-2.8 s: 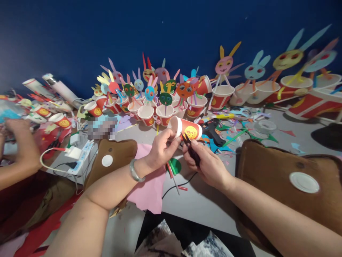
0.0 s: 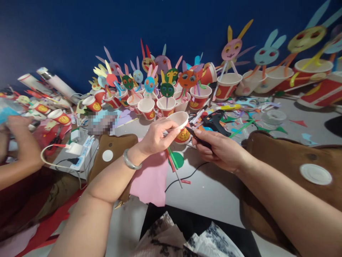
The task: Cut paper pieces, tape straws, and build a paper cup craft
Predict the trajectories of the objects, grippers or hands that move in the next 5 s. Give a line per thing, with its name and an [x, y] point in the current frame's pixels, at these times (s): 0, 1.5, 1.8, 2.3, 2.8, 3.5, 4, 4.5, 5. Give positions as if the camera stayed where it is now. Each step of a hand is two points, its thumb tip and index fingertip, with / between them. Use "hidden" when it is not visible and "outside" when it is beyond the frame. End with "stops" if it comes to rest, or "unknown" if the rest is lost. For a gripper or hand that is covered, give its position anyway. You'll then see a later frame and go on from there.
red paper cup with gold emblem: [181, 128] [182, 134] [182, 133] [182, 137] [179, 141] [177, 150] stops
small black scissors: [199, 138] [199, 138] [198, 139] [199, 140] [198, 138] [196, 145] [197, 147] stops
left hand: [182, 129]/[178, 134] [183, 130]/[179, 134] [182, 130]/[179, 134] [182, 131]/[178, 135] [181, 133]/[176, 137] [183, 142]/[178, 144] [184, 142]/[177, 146] [186, 144]/[178, 145] [185, 142]/[179, 144]
right hand: [192, 128]/[194, 142] [193, 130]/[197, 143] [192, 131]/[195, 143] [192, 132]/[196, 144] [193, 132]/[197, 146] [195, 142]/[202, 153] [195, 142]/[203, 155] [192, 146]/[202, 156] [194, 142]/[200, 156]

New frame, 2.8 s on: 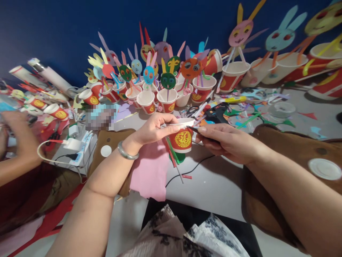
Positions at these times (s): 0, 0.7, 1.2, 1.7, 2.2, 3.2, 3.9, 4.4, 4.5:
red paper cup with gold emblem: [181, 136] [179, 145] stops
small black scissors: [201, 133] [199, 140] [199, 142] [199, 143] [200, 143] [200, 143] [199, 142] stops
left hand: [183, 128]/[178, 132] [185, 137]/[179, 139] stops
right hand: [196, 127]/[200, 141] [198, 137]/[204, 148] [197, 137]/[206, 150] [194, 141]/[205, 151] [197, 137]/[203, 152] [195, 137]/[203, 151] [195, 138]/[204, 151] [196, 136]/[203, 150] [196, 136]/[203, 150]

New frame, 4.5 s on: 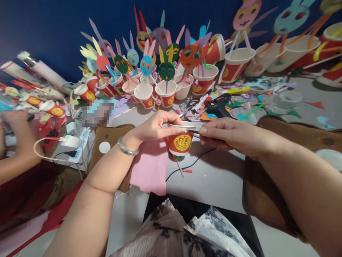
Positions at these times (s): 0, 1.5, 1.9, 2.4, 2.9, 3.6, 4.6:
red paper cup with gold emblem: [181, 139] [189, 129] [188, 124] [187, 98] [188, 114] [186, 105] [164, 113]
small black scissors: [200, 134] [201, 133] [199, 132] [197, 134] [197, 139] [195, 137] [193, 136]
left hand: [187, 131]/[180, 133] [190, 119]/[187, 125] [193, 116]/[186, 122] [176, 79]/[170, 92] [179, 104]/[178, 109] [175, 100]/[171, 105] [152, 104]/[150, 106]
right hand: [197, 129]/[204, 144] [192, 135]/[192, 132] [196, 135]/[192, 130] [194, 136]/[192, 133] [191, 140]/[186, 134] [192, 139]/[188, 137] [191, 138]/[188, 136]

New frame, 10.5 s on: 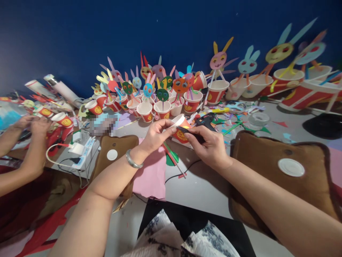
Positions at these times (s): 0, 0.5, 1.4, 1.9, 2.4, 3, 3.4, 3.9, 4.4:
red paper cup with gold emblem: [182, 130] [181, 128] [177, 133] [178, 134] [176, 139] [171, 146] [170, 149] [169, 151] [169, 153]
small black scissors: [193, 133] [192, 132] [190, 132] [190, 133] [190, 133] [186, 137] [185, 138] [185, 140] [185, 141]
left hand: [180, 127]/[176, 129] [179, 127]/[176, 128] [177, 126]/[175, 128] [178, 126]/[174, 129] [175, 127]/[173, 130] [174, 134]/[169, 136] [173, 135]/[168, 138] [171, 137]/[167, 139] [172, 139]/[167, 141]
right hand: [186, 134]/[187, 134] [186, 133]/[186, 133] [187, 135]/[186, 130] [187, 135]/[187, 133] [186, 136]/[187, 133] [185, 140]/[186, 138] [184, 142]/[186, 140] [185, 143]/[185, 141] [184, 145]/[184, 142]

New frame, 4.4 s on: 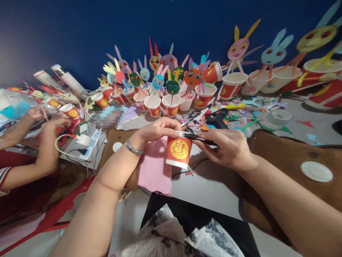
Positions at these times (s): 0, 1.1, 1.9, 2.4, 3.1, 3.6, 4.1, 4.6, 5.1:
red paper cup with gold emblem: [179, 149] [178, 150] [191, 131] [187, 132] [189, 129] stops
small black scissors: [197, 138] [196, 139] [208, 125] [203, 133] stops
left hand: [183, 135]/[176, 137] [181, 135]/[175, 137] [186, 121]/[185, 125] [188, 125]/[185, 127] [190, 123]/[184, 127] [192, 125]/[186, 130] stops
right hand: [195, 142]/[195, 139] [195, 141]/[196, 140] [199, 125]/[193, 129] [189, 138]/[194, 120] [191, 135]/[196, 120] [194, 135]/[198, 118] stops

